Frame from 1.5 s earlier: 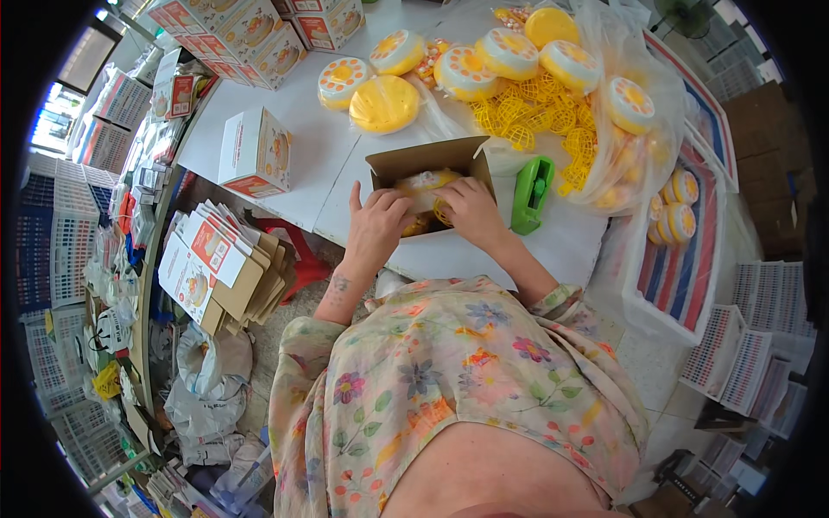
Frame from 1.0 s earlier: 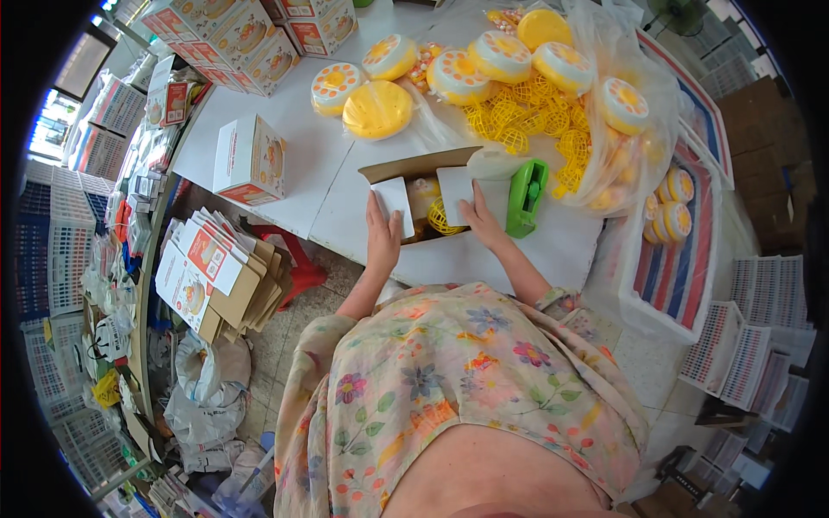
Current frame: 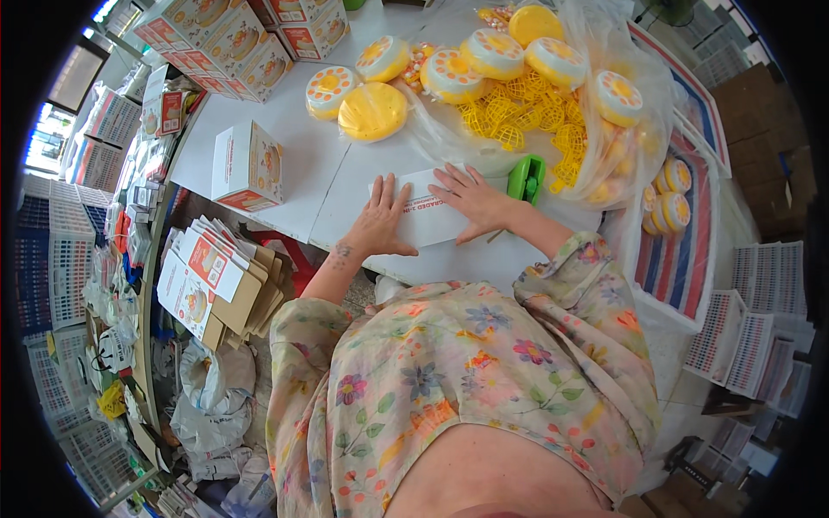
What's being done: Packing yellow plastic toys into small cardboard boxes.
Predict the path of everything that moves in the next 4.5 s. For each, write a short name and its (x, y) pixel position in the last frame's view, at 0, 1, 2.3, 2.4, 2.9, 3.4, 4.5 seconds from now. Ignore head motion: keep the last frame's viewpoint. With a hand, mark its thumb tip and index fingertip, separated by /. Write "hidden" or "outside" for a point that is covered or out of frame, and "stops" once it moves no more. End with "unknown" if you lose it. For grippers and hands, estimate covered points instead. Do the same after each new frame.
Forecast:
white printed cardboard box: (425, 207) (424, 198) (426, 198) (427, 198) (425, 197) (406, 195) (277, 160)
left hand: (412, 244)/(407, 187) (429, 242)/(442, 215) (436, 235)/(445, 212) (437, 236)/(445, 210) (433, 237)/(443, 214) (402, 240)/(394, 179) (295, 267)/(265, 259)
right hand: (460, 234)/(433, 188) (461, 234)/(454, 200) (478, 237)/(478, 238) (461, 240)/(461, 241) (444, 228)/(449, 234) (455, 249)/(460, 255) (412, 268)/(416, 269)

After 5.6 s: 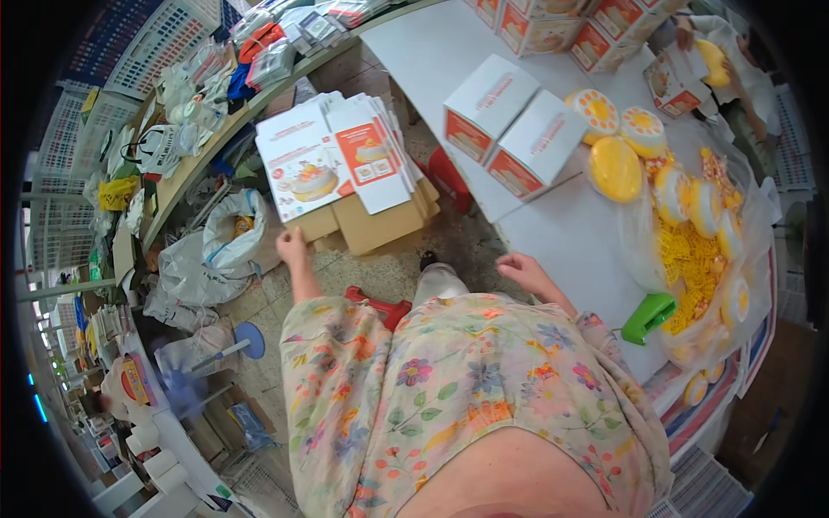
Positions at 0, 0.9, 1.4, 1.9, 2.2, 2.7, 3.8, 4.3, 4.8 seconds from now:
white printed cardboard box: (334, 168) (527, 335) (669, 338) (667, 297) (676, 315) (640, 315) (618, 277) (647, 259) (647, 277)
left hand: (297, 226)/(291, 228) (427, 344)/(427, 341) (699, 354)/(712, 350) (645, 225)/(623, 186) (669, 303)/(675, 254) (618, 280)/(617, 236) (563, 234)/(567, 221) (616, 238)/(620, 200) (613, 245)/(626, 233)
right hand: (501, 268)/(498, 263) outside (690, 357)/(710, 339) (678, 354)/(686, 340) (663, 337)/(676, 323) (634, 339)/(658, 329) (634, 330)/(660, 307) (643, 293)/(665, 272) (661, 292)/(671, 272)

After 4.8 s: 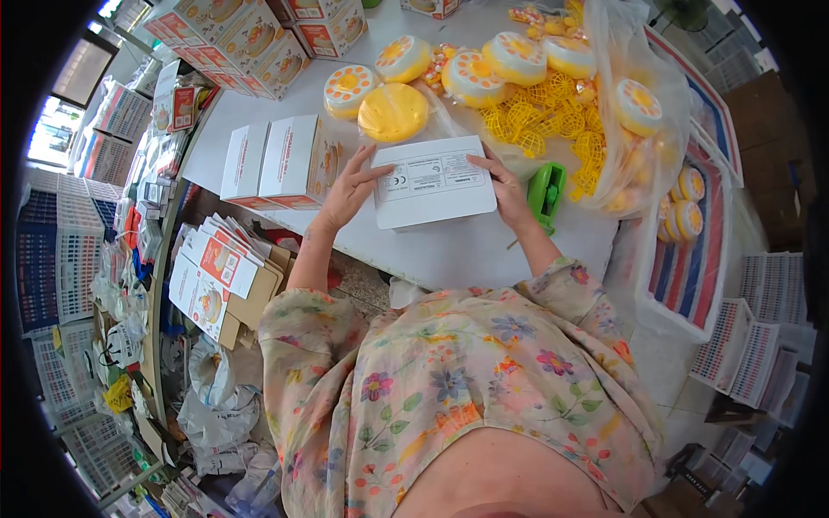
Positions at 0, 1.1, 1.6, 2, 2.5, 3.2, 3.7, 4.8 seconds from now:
white printed cardboard box: (434, 183) (441, 179) (454, 182) (458, 179) (460, 175) (455, 177) (449, 181) (396, 241)
left hand: (381, 189)/(386, 167) (421, 228)/(425, 188) (444, 232)/(459, 210) (454, 221)/(462, 201) (454, 219)/(461, 198) (446, 222)/(470, 201) (410, 191)/(393, 166) (354, 263)/(348, 258)
right hand: (483, 177)/(476, 149) (478, 198)/(470, 162) (518, 182)/(514, 170) (544, 218)/(544, 221) (535, 238)/(531, 243) (471, 213)/(470, 217) (513, 197)/(503, 204) (439, 199)/(433, 189)

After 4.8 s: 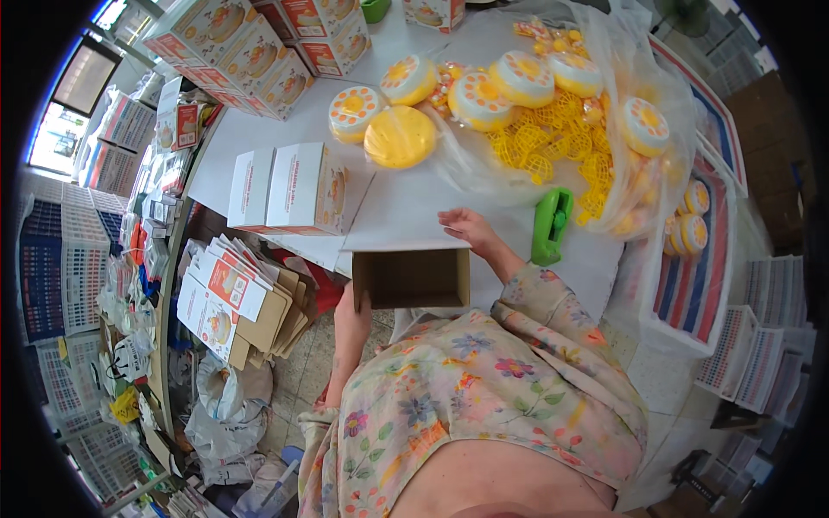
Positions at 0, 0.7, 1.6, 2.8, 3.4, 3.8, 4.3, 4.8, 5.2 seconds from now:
white printed cardboard box: (409, 272) (407, 258) (414, 218) (446, 239) (437, 244) (443, 253) (442, 247) (437, 250) (444, 254)
round yellow toy in plastic wrap: (400, 136) (393, 129) (496, 268) (472, 245) (449, 249) (448, 251) (450, 265) (447, 266) (449, 256)
small bag with yellow duck and beads: hidden hidden hidden hidden hidden hidden hidden (454, 68) (471, 40)
left hand: (366, 292)/(360, 285) (368, 293)/(365, 280) (456, 289)/(445, 262) (445, 254)/(436, 224) (460, 284)/(454, 275) (457, 291)/(455, 282) stops
right hand: (451, 224)/(446, 214) (415, 132)/(424, 136) (549, 260)/(517, 251) (499, 263)/(502, 238) (484, 169)/(480, 163) (449, 105)/(447, 95) (441, 101)/(433, 96) (441, 85)/(433, 75) (465, 65)/(442, 53)

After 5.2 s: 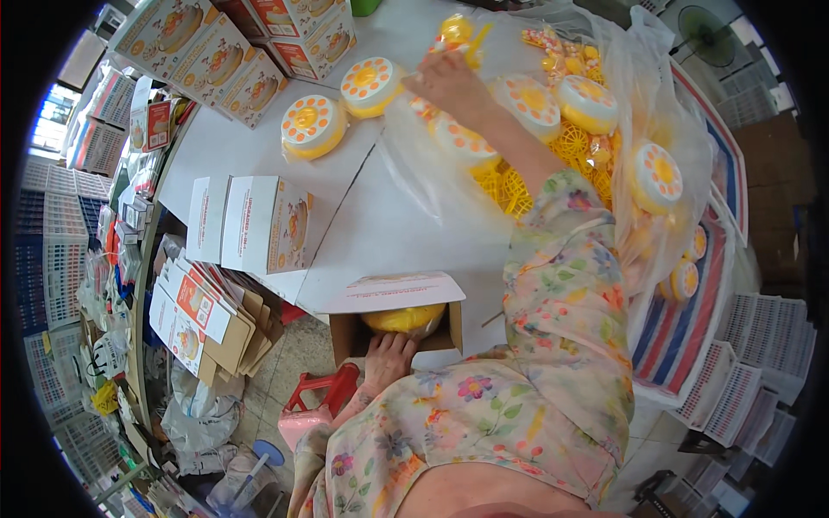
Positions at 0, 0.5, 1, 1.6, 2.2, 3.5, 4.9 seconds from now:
small bag with yellow duck and beads: (447, 58) (486, 191) (473, 214) stops
small bag with yellow duck and beads: (460, 39) (533, 221) (480, 276) stops
bunch of yellow plastic mesh scoops: (570, 155) (570, 155) (551, 161) (558, 158) (553, 149) (551, 126) (583, 105)
round yellow and white dotted toy: (526, 106) (526, 106) (526, 106) (490, 138) (477, 131) stops
right hand: (437, 90)/(408, 75) (536, 186)/(537, 162) (576, 154)/(568, 152) (571, 158)/(571, 159) (581, 158)/(581, 160) (562, 137)/(558, 130) (595, 123)/(609, 105)

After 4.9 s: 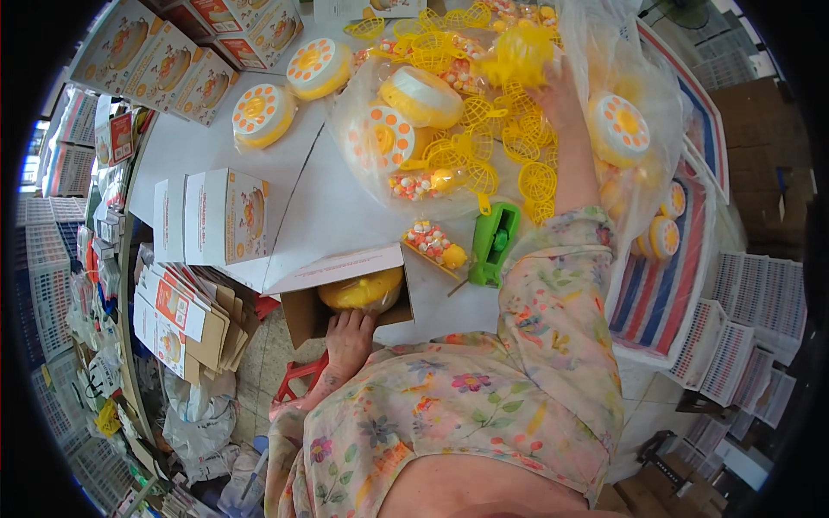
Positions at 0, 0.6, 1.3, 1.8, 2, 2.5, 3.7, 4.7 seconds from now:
white printed cardboard box: (346, 293) (343, 299) (342, 315) (335, 329) (350, 283) (342, 265) (346, 273) (341, 299)
round yellow toy in plastic wrap: (360, 290) (357, 287) (358, 318) (358, 318) (349, 309) (362, 270) (355, 278) hidden
small bag with yellow duck and beads: (422, 183) (414, 189) (385, 369) (316, 325) (287, 314) (320, 323) (332, 315) (342, 307)
bunch of yellow plastic mesh scoops: (521, 58) (427, 63) stops
left hand: (371, 326)/(372, 315) (371, 328)/(371, 315) (364, 345)/(316, 294) (332, 342)/(309, 307) (299, 330)/(271, 300) (323, 336)/(304, 304) (320, 316)/(318, 291) (349, 315)/(320, 272)
right hand: (536, 75)/(551, 55) (445, 189)/(449, 176) (418, 333)/(408, 331) (362, 317)/(363, 308) (367, 314)/(366, 311) (367, 304)/(366, 280) (360, 318)/(363, 269) (354, 340)/(342, 317)

